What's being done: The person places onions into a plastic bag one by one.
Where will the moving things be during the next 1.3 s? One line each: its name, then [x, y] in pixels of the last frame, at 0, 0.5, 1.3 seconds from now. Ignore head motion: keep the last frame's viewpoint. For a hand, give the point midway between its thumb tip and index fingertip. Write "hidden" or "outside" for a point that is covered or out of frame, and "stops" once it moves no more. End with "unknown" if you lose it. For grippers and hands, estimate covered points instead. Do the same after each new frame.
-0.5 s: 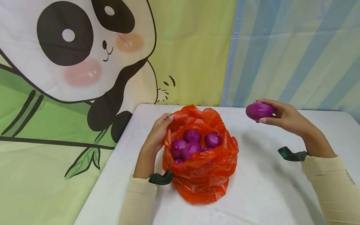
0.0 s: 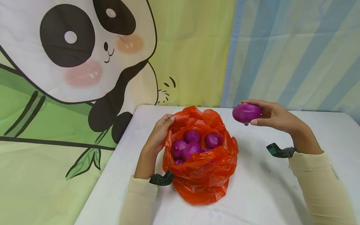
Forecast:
purple onion: [246, 114] [223, 121] [193, 135]
right hand: [246, 113] [222, 121] [189, 135]

